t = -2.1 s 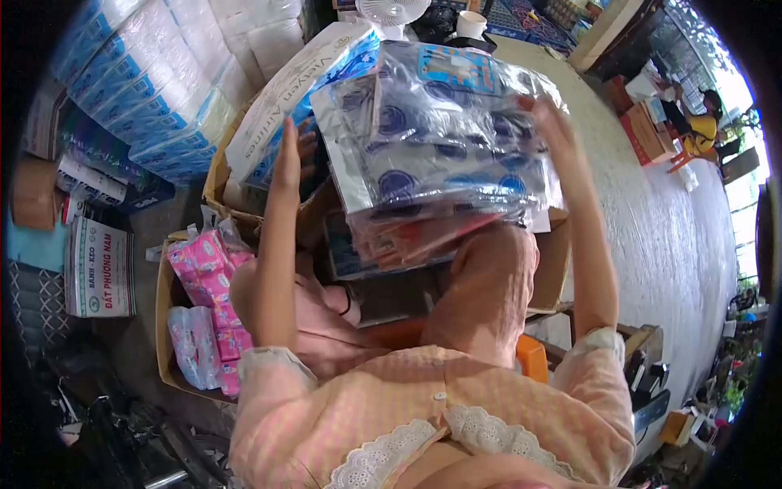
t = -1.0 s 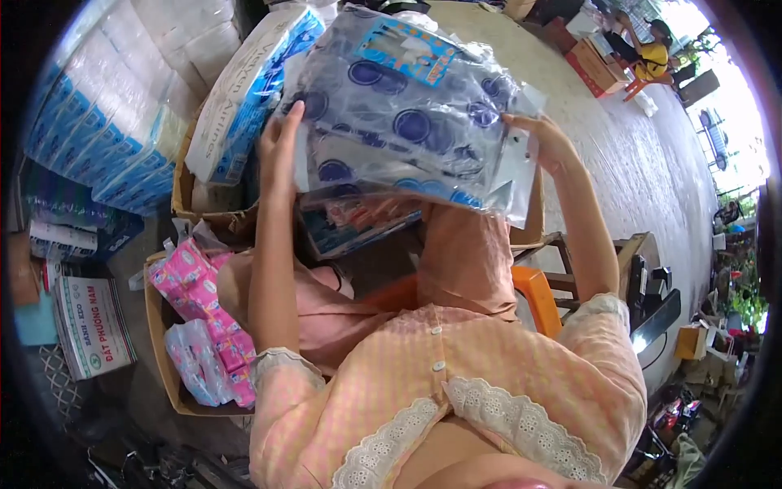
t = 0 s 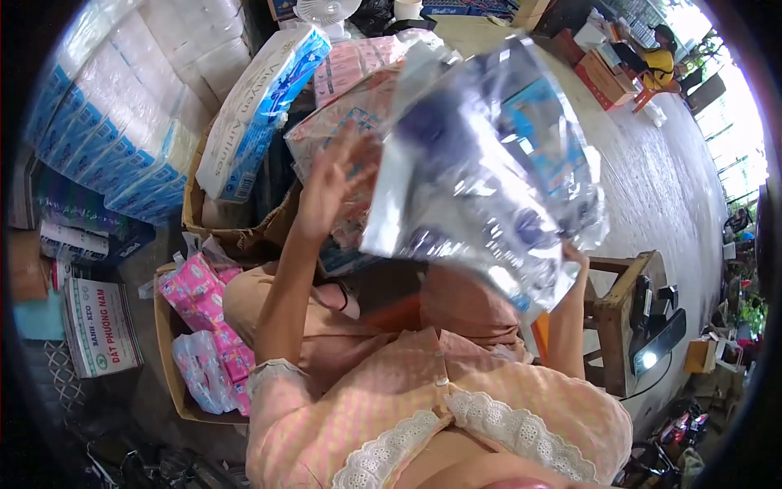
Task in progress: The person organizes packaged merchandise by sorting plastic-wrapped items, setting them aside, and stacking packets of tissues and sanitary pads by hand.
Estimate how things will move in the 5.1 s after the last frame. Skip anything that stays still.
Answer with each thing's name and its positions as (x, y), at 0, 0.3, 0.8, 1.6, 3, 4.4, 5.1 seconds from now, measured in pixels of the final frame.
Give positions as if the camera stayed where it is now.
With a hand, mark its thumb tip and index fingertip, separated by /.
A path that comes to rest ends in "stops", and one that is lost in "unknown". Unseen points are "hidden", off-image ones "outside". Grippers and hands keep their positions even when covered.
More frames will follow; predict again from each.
navy-dotted raincoat packets: (489, 165) (598, 141) (538, 210) (517, 204) hidden (514, 211) hidden
orange-dotted raincoat packets: (348, 134) (348, 134) (348, 134) (348, 134) (419, 159) (569, 189) (515, 213)
left hand: (319, 148)/(352, 123) (391, 184)/(386, 142) (414, 203)/(404, 148) unknown
right hand: (569, 245)/(552, 231) (616, 215)/(605, 198) (549, 230)/(539, 239) (524, 221)/(525, 229) (496, 177)/(494, 169) (593, 199)/(596, 197) (535, 259)/(536, 264)

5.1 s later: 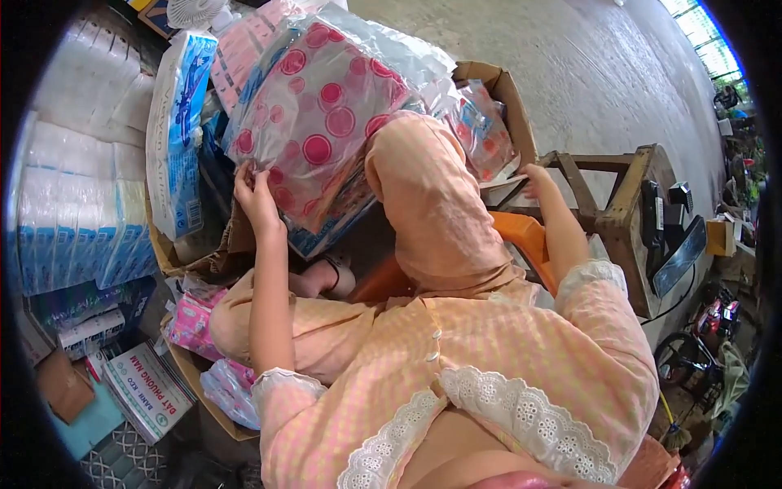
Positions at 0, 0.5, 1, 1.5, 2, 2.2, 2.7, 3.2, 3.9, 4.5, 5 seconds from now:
pink- and blue-dotted raincoat packets: (320, 116) (320, 116) (318, 118) (323, 117) (316, 125) (311, 125) (292, 134) (305, 157) (349, 87) (410, 83) (530, 74)
left hand: (263, 169)/(250, 161) (251, 171)/(238, 171) (248, 163)/(262, 160) (247, 166)/(259, 159) (257, 163)/(265, 169) (252, 162)/(255, 171) (243, 168)/(232, 174) (245, 169)/(243, 165) (274, 167)/(256, 161) (301, 168)/(259, 154) (303, 167)/(258, 154)
right hand: (519, 172)/(524, 176) (474, 112)/(480, 98) (387, 25)/(398, 49) (433, 25)/(441, 46) (403, 50)/(398, 74) (385, 60)/(381, 83) (380, 58)/(391, 54) (355, 67)/(358, 72) (451, 30)/(456, 33) (500, 84)/(492, 82) (558, 69)/(569, 65)

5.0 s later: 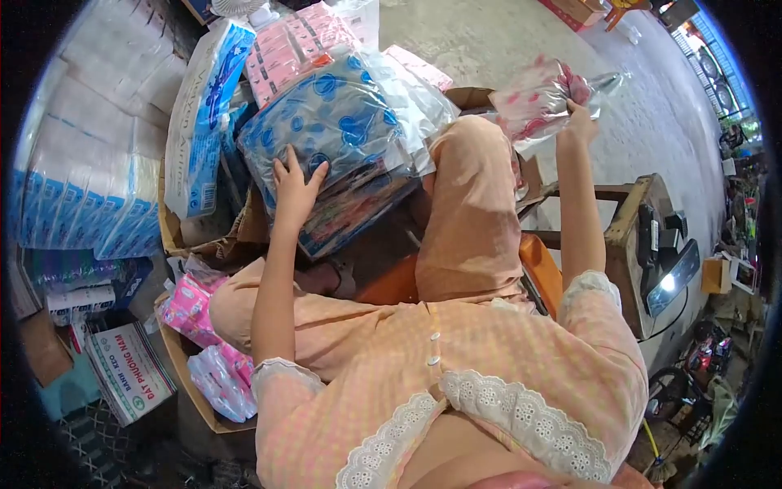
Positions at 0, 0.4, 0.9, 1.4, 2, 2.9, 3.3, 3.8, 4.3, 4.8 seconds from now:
pink- and blue-dotted raincoat packets: (544, 100) (543, 82) (504, 134) (508, 117) (504, 109) stops
blue-dotted raincoat packets: (328, 128) (328, 128) (328, 128) (328, 128) (328, 128) (316, 129) (317, 131) (324, 123) (303, 95) (326, 98)
right hand: (569, 100)/(579, 96) (575, 110)/(576, 108) (526, 184)/(533, 188) (524, 161)/(544, 153) (486, 142)/(497, 131) (359, 93)/(384, 66) (358, 94)/(393, 62) (381, 70)/(399, 59) (394, 46)/(405, 31) (409, 76)/(403, 54)

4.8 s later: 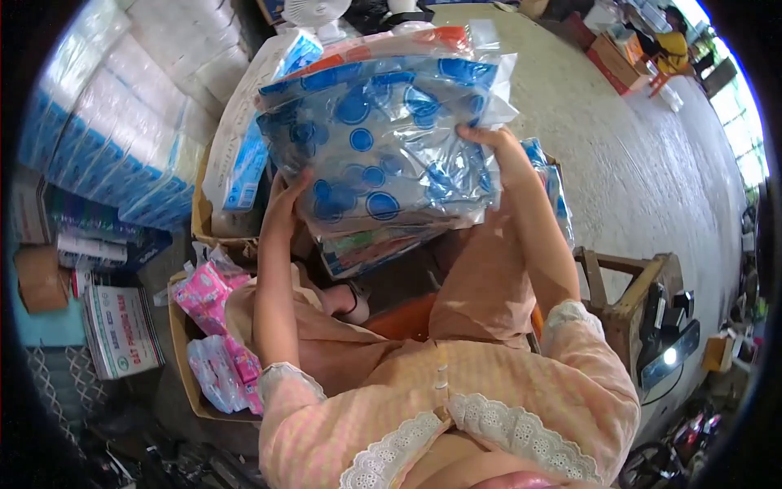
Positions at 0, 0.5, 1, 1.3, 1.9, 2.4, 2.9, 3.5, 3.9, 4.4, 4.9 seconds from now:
blue-dotted raincoat packets: (385, 137) (567, 124) (531, 188) (531, 173) stops
orange- and pink-patterned raincoat packets: hidden (380, 173) (380, 173) (380, 173) (380, 173) (380, 173) (380, 173) (380, 173) (377, 133) (315, 124) (337, 146)
left hand: (304, 169)/(302, 155) (395, 218)/(393, 182) (392, 219)/(395, 180) (390, 214)/(395, 179) (393, 197)/(396, 171) (383, 186)/(384, 169) (384, 195)/(385, 165) (386, 228)/(389, 180) (330, 178)/(330, 155) (275, 164)/(274, 153) (320, 186)/(307, 161)
right hand: (466, 134)/(463, 110) (601, 167)/(595, 157) (533, 238)/(547, 223) (514, 211)/(527, 180) unknown

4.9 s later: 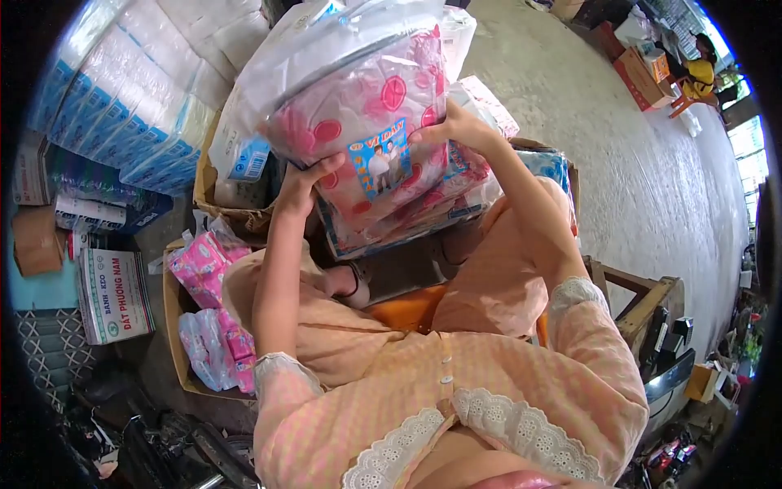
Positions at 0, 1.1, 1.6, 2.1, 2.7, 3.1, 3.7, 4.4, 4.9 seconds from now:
orange- and pink-patterned raincoat packets: (360, 122) (564, 204) (555, 218) (557, 204) (558, 177) stops
pink-floral and orange-dotted raincoat packets: (450, 181) (450, 181) (450, 181) (450, 181) (450, 181) (450, 181) (405, 129) (409, 136) (409, 150)
left hand: (339, 162)/(327, 134) (403, 235)/(411, 181) (400, 233)/(410, 178) (396, 235)/(410, 178) (407, 206)/(393, 165) (421, 244)/(417, 183) (358, 159)/(359, 136) (342, 143)/(350, 136) (366, 162)/(361, 137)
right hand: (416, 137)/(412, 111) (537, 218)/(555, 196) (548, 243)/(568, 251) (546, 242)/(568, 252) (556, 195)/(558, 197) (461, 123)/(485, 142) (506, 89)/(487, 96) (468, 98)/(443, 106) (441, 141)/(437, 137)

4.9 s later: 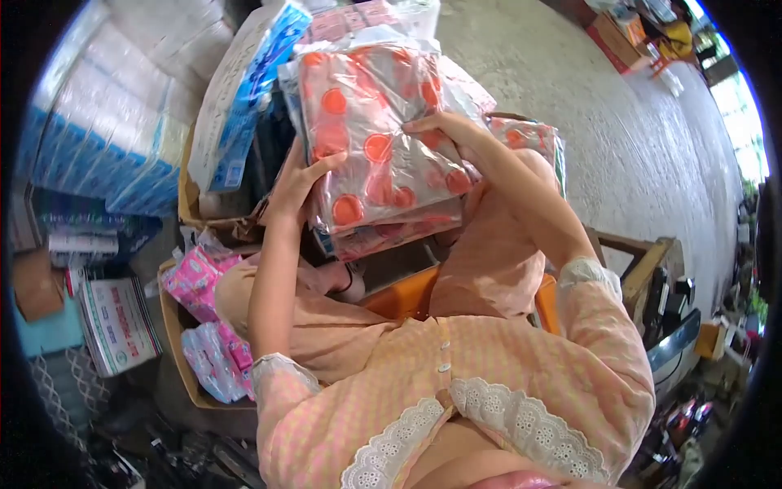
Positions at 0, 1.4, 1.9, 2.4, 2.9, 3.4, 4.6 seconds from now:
pink-floral and orange-dotted raincoat packets: (379, 137) (526, 144) stops
pink-dotted raincoat packets: (393, 236) (393, 236) (393, 236) (393, 236) (393, 236) (373, 162) (382, 161)

